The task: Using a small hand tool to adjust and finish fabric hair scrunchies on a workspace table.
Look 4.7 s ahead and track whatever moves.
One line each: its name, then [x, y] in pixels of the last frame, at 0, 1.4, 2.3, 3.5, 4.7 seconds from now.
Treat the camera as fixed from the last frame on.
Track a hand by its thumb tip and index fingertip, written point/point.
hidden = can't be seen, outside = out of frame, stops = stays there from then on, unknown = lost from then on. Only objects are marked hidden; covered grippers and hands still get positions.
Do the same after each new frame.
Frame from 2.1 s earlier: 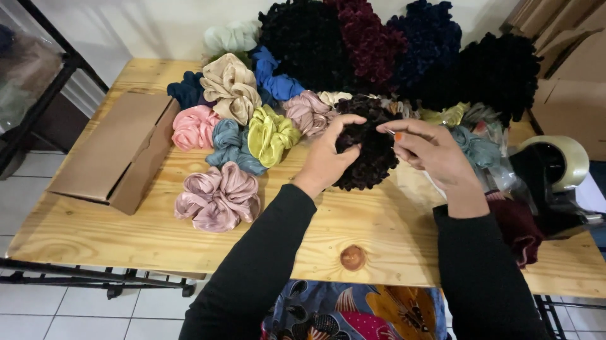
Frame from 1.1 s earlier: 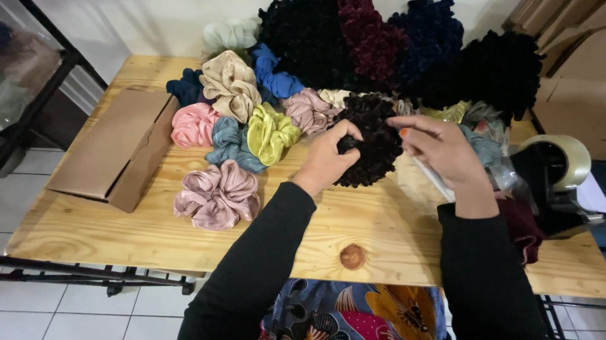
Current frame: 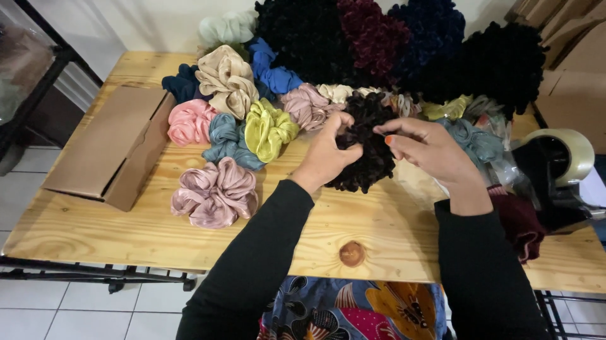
left hand: [361, 146]/[354, 125] [356, 124]/[351, 134] [360, 147]/[371, 110] [358, 146]/[354, 129] [358, 131]/[342, 124]
right hand: [390, 137]/[378, 129] [402, 141]/[385, 130] [399, 135]/[387, 127] [391, 136]/[379, 131] [393, 136]/[378, 126]

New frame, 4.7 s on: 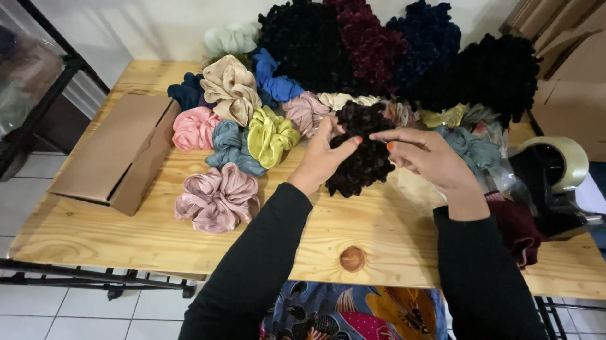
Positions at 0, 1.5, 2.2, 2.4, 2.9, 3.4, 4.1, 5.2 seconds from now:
dark brown ruffled scrunchie: [362, 149] [362, 129] [362, 132] [359, 132] [362, 131] [363, 128] [365, 130] [366, 132]
small metal hand tool: [384, 142] [381, 116] [385, 108] [373, 128] [383, 118] [391, 115] stops
left hand: [357, 138]/[342, 131] [361, 119]/[342, 96] [357, 132]/[356, 114] [356, 124]/[352, 112] [365, 127]/[355, 117] [359, 126]/[359, 97] [362, 130]/[350, 118] [364, 135]/[366, 126]
right hand: [391, 143]/[377, 133] [384, 119]/[374, 112] [391, 113]/[380, 97] [379, 129]/[367, 115] [387, 119]/[377, 110] [395, 115]/[385, 110] stops

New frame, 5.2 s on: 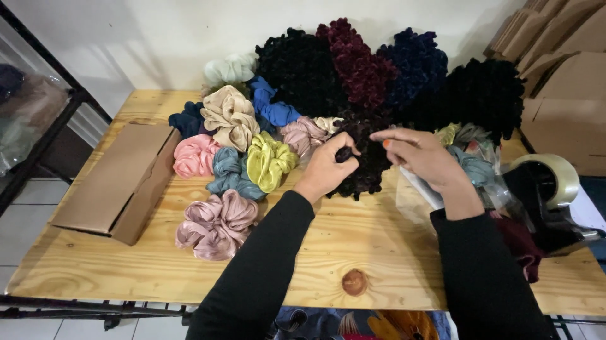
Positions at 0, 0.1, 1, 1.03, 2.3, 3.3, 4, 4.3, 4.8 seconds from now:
small metal hand tool: [383, 142] [375, 145] [382, 140] [382, 140] [377, 145] [379, 147] [384, 140] [376, 155] [383, 141]
left hand: [359, 158]/[361, 150] [358, 151]/[354, 150] [357, 157]/[355, 144] [357, 158]/[356, 145] [352, 149]/[333, 148] [359, 150]/[346, 137] [357, 152]/[362, 125] [353, 153]/[363, 132] [367, 156]/[360, 150]
right hand: [388, 143]/[376, 135] [381, 147]/[370, 139] [388, 142]/[375, 137] [387, 143]/[375, 137] [385, 148]/[374, 140] [382, 148]/[372, 141] [390, 142]/[377, 133] [381, 153]/[367, 147] [390, 144]/[378, 134]

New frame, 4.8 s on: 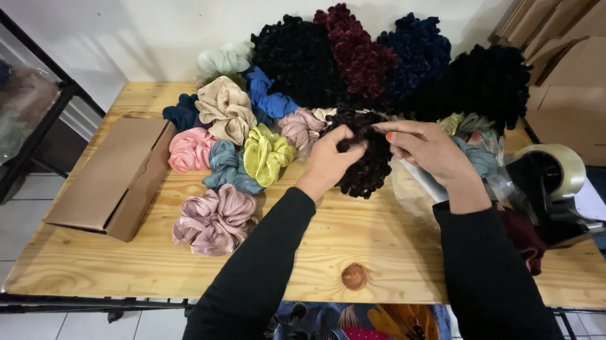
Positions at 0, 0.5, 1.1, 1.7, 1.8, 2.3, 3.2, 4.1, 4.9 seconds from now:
small metal hand tool: [383, 132] [378, 145] [381, 141] [385, 137] [384, 137] [380, 140] [377, 147] [384, 141] [390, 137]
left hand: [367, 148]/[359, 142] [355, 148]/[365, 114] [369, 152]/[373, 124] [363, 153]/[367, 120] [368, 149]/[367, 127] [372, 157]/[361, 134] [356, 130]/[347, 129] [356, 152]/[365, 130] [362, 146]/[355, 137]
right hand: [391, 135]/[378, 126] [386, 148]/[373, 132] [386, 144]/[372, 136] [391, 140]/[381, 133] [389, 139]/[378, 133] [384, 142]/[373, 137] [385, 147]/[368, 139] [389, 145]/[376, 138] [395, 138]/[382, 131]

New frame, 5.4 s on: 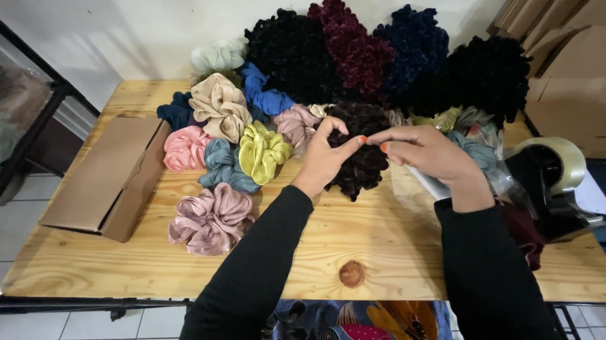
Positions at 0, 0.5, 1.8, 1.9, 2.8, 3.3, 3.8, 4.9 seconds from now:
small metal hand tool: [380, 144] [387, 132] [375, 139] [376, 137] [372, 136] [398, 120] [377, 132] [388, 132]
left hand: [361, 135]/[346, 128] [364, 147]/[350, 132] [345, 128]/[344, 131] [355, 133]/[343, 122] [363, 141]/[351, 122] [363, 151]/[347, 113] [364, 153]/[363, 123] [356, 146]/[362, 128]
right hand: [387, 146]/[368, 137] [393, 133]/[377, 127] [377, 139]/[369, 129] [379, 137]/[370, 128] [378, 136]/[368, 122] [403, 123]/[394, 113] [388, 134]/[377, 128] [392, 132]/[382, 125]

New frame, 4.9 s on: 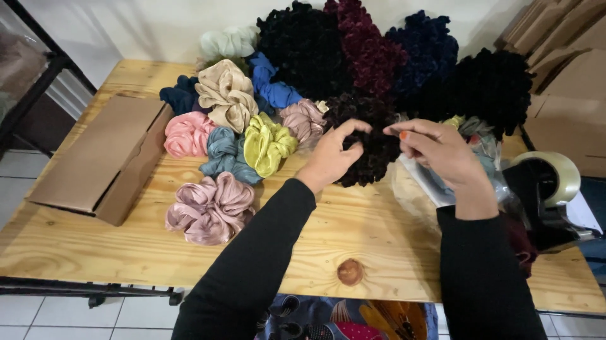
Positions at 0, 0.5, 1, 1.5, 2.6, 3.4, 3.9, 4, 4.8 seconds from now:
small metal hand tool: [398, 133] [387, 136] [385, 138] [388, 135] [380, 147] [396, 139] [392, 136] stops
left hand: [364, 145]/[372, 127] [372, 141]/[374, 134] [375, 148]/[375, 117] [369, 148]/[368, 125] [364, 131]/[341, 106] [364, 135]/[358, 124] [373, 151]/[369, 135] [373, 144]/[366, 133] [356, 141]/[355, 104]
right hand: [403, 133]/[392, 126] [393, 137]/[383, 131] [388, 139]/[378, 132] [393, 137]/[380, 126] [386, 151]/[374, 136] [405, 140]/[386, 128] [396, 136]/[385, 132] [400, 134]/[387, 129] [395, 135]/[384, 127]

